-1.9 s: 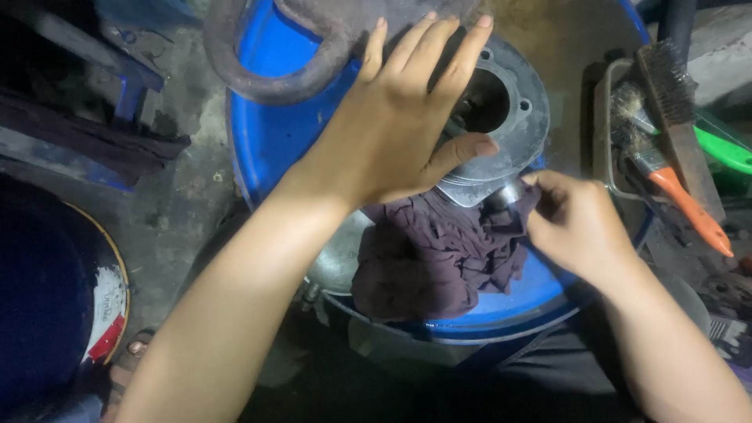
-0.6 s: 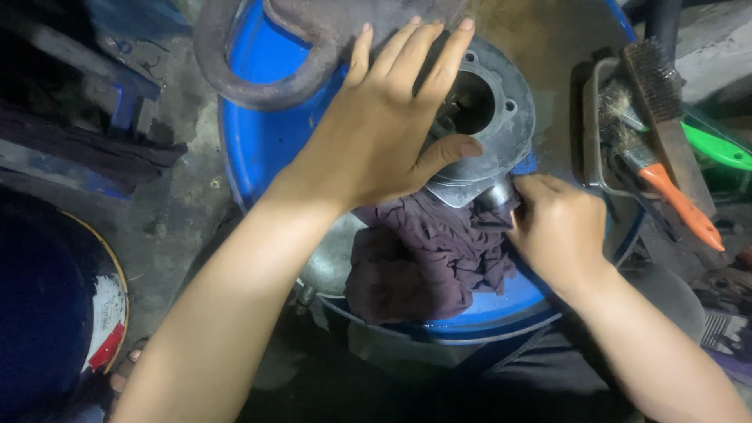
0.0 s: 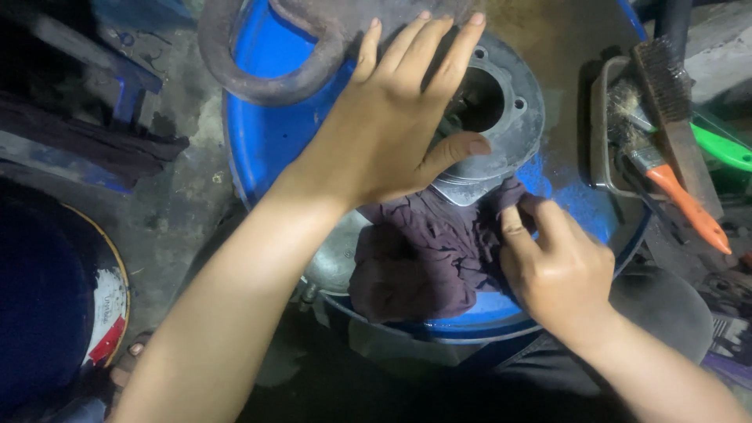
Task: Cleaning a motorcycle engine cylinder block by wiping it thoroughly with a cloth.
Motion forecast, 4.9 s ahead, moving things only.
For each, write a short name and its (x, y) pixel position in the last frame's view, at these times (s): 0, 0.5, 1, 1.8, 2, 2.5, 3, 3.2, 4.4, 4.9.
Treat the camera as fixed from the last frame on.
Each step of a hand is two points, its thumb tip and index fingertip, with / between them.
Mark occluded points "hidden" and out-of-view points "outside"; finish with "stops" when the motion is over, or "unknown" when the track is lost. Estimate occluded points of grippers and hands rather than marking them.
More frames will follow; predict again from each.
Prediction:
right hand: (527, 224)/(508, 203) (488, 239)/(482, 214) (539, 222)/(514, 188) (506, 210)/(512, 222) (508, 208)/(508, 225) (534, 214)/(525, 173) (519, 260)/(499, 221) (533, 256)/(512, 239) (491, 210)/(524, 195) (491, 206)/(513, 204)

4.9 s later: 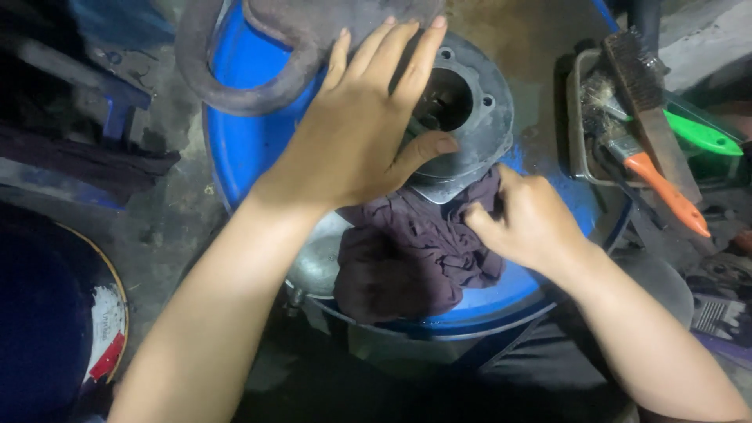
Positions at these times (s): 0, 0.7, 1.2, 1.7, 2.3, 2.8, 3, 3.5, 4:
right hand: (472, 204)/(494, 201) (471, 206)/(492, 206) (476, 205)/(491, 199) (468, 204)/(484, 205) (467, 208)/(498, 207) (484, 190)/(491, 205) (480, 195)/(500, 211) (484, 190)/(503, 208) (482, 201)/(486, 212)

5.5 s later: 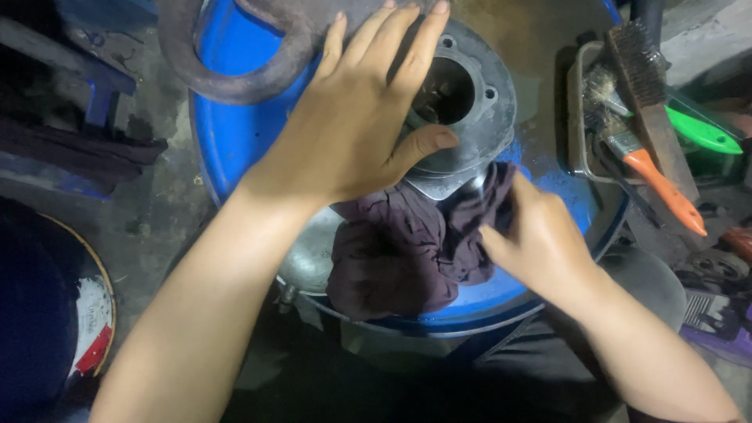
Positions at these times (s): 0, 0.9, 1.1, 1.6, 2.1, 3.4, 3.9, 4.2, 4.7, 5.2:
right hand: (473, 220)/(483, 191) (467, 195)/(487, 219) (471, 206)/(494, 218) (464, 206)/(468, 179) (501, 205)/(502, 199) (459, 210)/(481, 174) (489, 205)/(502, 200) (467, 212)/(504, 189) (466, 202)/(450, 170) (473, 204)/(476, 202)

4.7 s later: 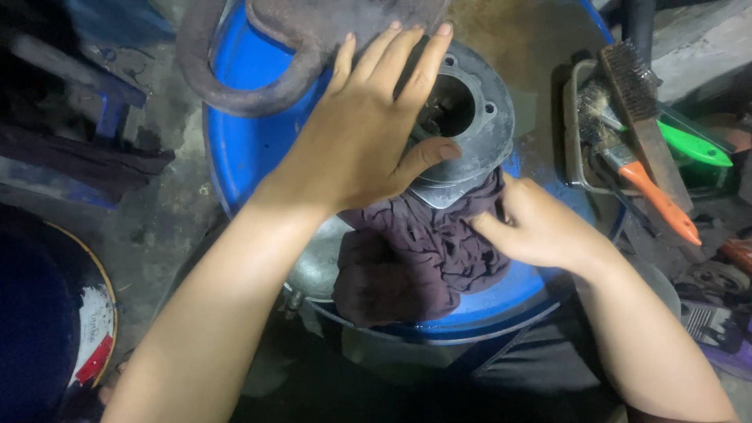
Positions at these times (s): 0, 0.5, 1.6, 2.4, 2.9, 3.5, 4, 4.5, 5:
right hand: (468, 210)/(452, 180) (474, 212)/(477, 211) (475, 209)/(478, 155) (466, 217)/(476, 156) (497, 206)/(489, 206) (480, 198)/(493, 215) (508, 210)/(510, 216) (490, 225)/(483, 202) (477, 204)/(457, 189)

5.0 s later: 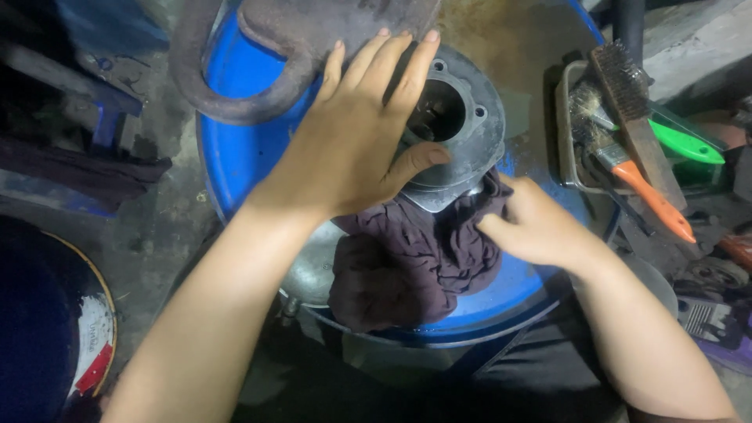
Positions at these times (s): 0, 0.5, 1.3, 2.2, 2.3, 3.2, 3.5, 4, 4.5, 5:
right hand: (470, 207)/(451, 192) (457, 221)/(471, 189) (455, 217)/(451, 171) (476, 214)/(474, 234) (479, 213)/(475, 232) (490, 211)/(476, 192) (460, 200)/(478, 239) (491, 214)/(494, 186) (469, 203)/(477, 240) (504, 212)/(498, 216)

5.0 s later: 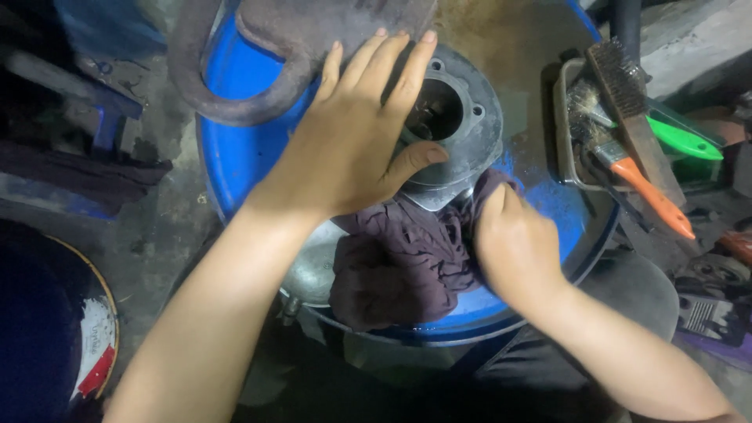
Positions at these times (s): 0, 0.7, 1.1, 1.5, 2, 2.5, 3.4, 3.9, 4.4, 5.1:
right hand: (503, 210)/(496, 214) (482, 245)/(483, 230) (452, 209)/(496, 216) (455, 210)/(479, 213) (450, 210)/(434, 194) (455, 213)/(487, 189) (465, 191)/(470, 204) (475, 203)/(490, 190) (484, 230)/(478, 221) (470, 235)/(468, 185)

